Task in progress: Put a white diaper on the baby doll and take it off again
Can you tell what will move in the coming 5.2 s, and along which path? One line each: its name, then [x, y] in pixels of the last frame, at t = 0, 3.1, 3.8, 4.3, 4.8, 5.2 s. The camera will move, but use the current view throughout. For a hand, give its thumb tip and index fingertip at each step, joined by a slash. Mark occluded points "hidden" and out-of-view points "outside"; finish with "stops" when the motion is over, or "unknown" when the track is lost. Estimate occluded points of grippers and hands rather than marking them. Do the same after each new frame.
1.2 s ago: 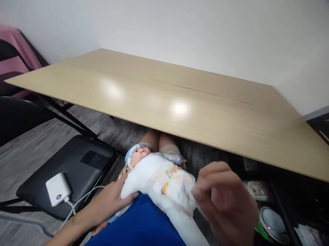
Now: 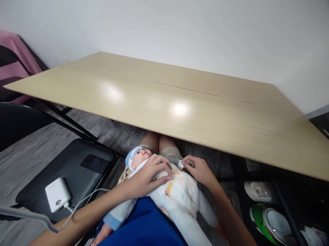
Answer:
baby doll in white outfit: [166, 183] [158, 186] [159, 190] [157, 194] [177, 212] [188, 153]
white diaper: [181, 190] hidden [172, 147] stops
left hand: [171, 178]/[171, 178] [196, 215]/[191, 198] [195, 223]/[196, 202] [132, 194]/[136, 180] [139, 182]/[140, 163] [159, 128]/[159, 120]

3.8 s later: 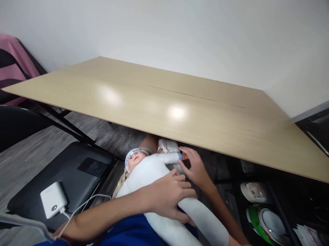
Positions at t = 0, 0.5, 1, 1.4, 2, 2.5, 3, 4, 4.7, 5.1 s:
baby doll in white outfit: [158, 190] [157, 193] [177, 208] [186, 156] [181, 121] [185, 101] [185, 94] [185, 88] stops
white diaper: [170, 150] [170, 150] [170, 150] [170, 150] [170, 150] [170, 150] [170, 150] [170, 150] [178, 160] [181, 157]
left hand: [193, 220]/[195, 200] [133, 194]/[136, 180] [140, 183]/[141, 164] [159, 130]/[159, 122] [161, 104]/[157, 101] [167, 91]/[163, 87] [164, 86]/[162, 82] [159, 153]/[152, 149] [173, 162]/[169, 160] unknown
right hand: [180, 159]/[178, 149] [160, 161]/[162, 159] [194, 161]/[190, 153] [213, 136]/[216, 132] [203, 112]/[204, 110] [201, 96]/[204, 95] [203, 94]/[205, 91] [188, 158]/[186, 157] [181, 162]/[179, 160] unknown

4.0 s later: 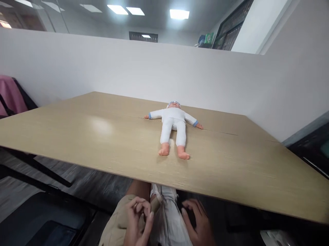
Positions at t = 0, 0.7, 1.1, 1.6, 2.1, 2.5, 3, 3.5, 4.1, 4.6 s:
white diaper: [169, 220] [169, 241] [169, 240] [170, 238] [167, 230] [173, 227] [170, 222] [164, 187] [166, 187] [169, 186]
left hand: [147, 210]/[139, 200] [166, 224]/[161, 215] unknown
right hand: [186, 211]/[183, 209] [177, 224]/[175, 216] unknown

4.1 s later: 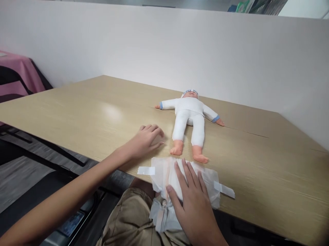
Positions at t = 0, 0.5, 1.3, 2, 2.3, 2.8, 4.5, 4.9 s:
baby doll in white outfit: [189, 111] [190, 113] [191, 106] [188, 104] [187, 104] [190, 111] [188, 125] [188, 125]
white diaper: [177, 195] [180, 197] [184, 171] [184, 139] [183, 140] [183, 140] [189, 117] [188, 131]
left hand: [163, 141]/[161, 137] [179, 146]/[201, 151] [214, 112]/[221, 103] [213, 107]/[219, 101] [213, 111]/[217, 104] [187, 132]/[195, 124] [185, 99]/[182, 103] [183, 110]/[180, 115]
right hand: [171, 184]/[174, 163] [171, 189]/[175, 161] [173, 145]/[175, 131] [165, 93]/[165, 93] unknown

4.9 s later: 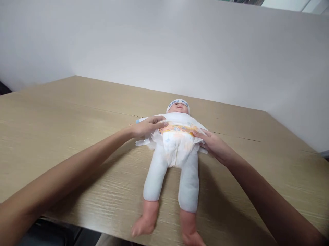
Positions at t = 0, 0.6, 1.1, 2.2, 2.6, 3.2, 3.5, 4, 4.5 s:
left hand: [169, 123]/[166, 127] [202, 140]/[199, 133] [200, 148]/[196, 135] [156, 128]/[158, 125] [148, 140]/[142, 139] [171, 127]/[164, 133] [167, 120]/[165, 124] [163, 121]/[159, 125] [170, 174]/[162, 175]
right hand: [191, 130]/[187, 131] [202, 149]/[205, 149] [205, 147]/[212, 157] [197, 143]/[192, 131] [158, 134]/[161, 131] [159, 132]/[162, 117] [167, 125]/[164, 118] [176, 125]/[168, 118] [183, 186]/[179, 188]

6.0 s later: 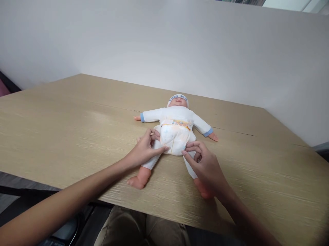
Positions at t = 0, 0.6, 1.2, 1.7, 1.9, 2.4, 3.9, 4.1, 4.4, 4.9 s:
baby doll in white outfit: [176, 128] [176, 128] [176, 128] [176, 128] [176, 128] [176, 128] outside outside outside outside
left hand: [168, 146]/[160, 137] [169, 142]/[166, 143] [169, 143]/[165, 145] [169, 143]/[170, 144] [168, 140]/[170, 144] [162, 140]/[163, 140] outside outside outside outside
right hand: [184, 149]/[187, 147] [183, 150]/[184, 149] [180, 150]/[182, 152] [181, 149]/[182, 153] [181, 149]/[184, 154] [191, 159]/[188, 153] outside/[204, 203] outside outside outside

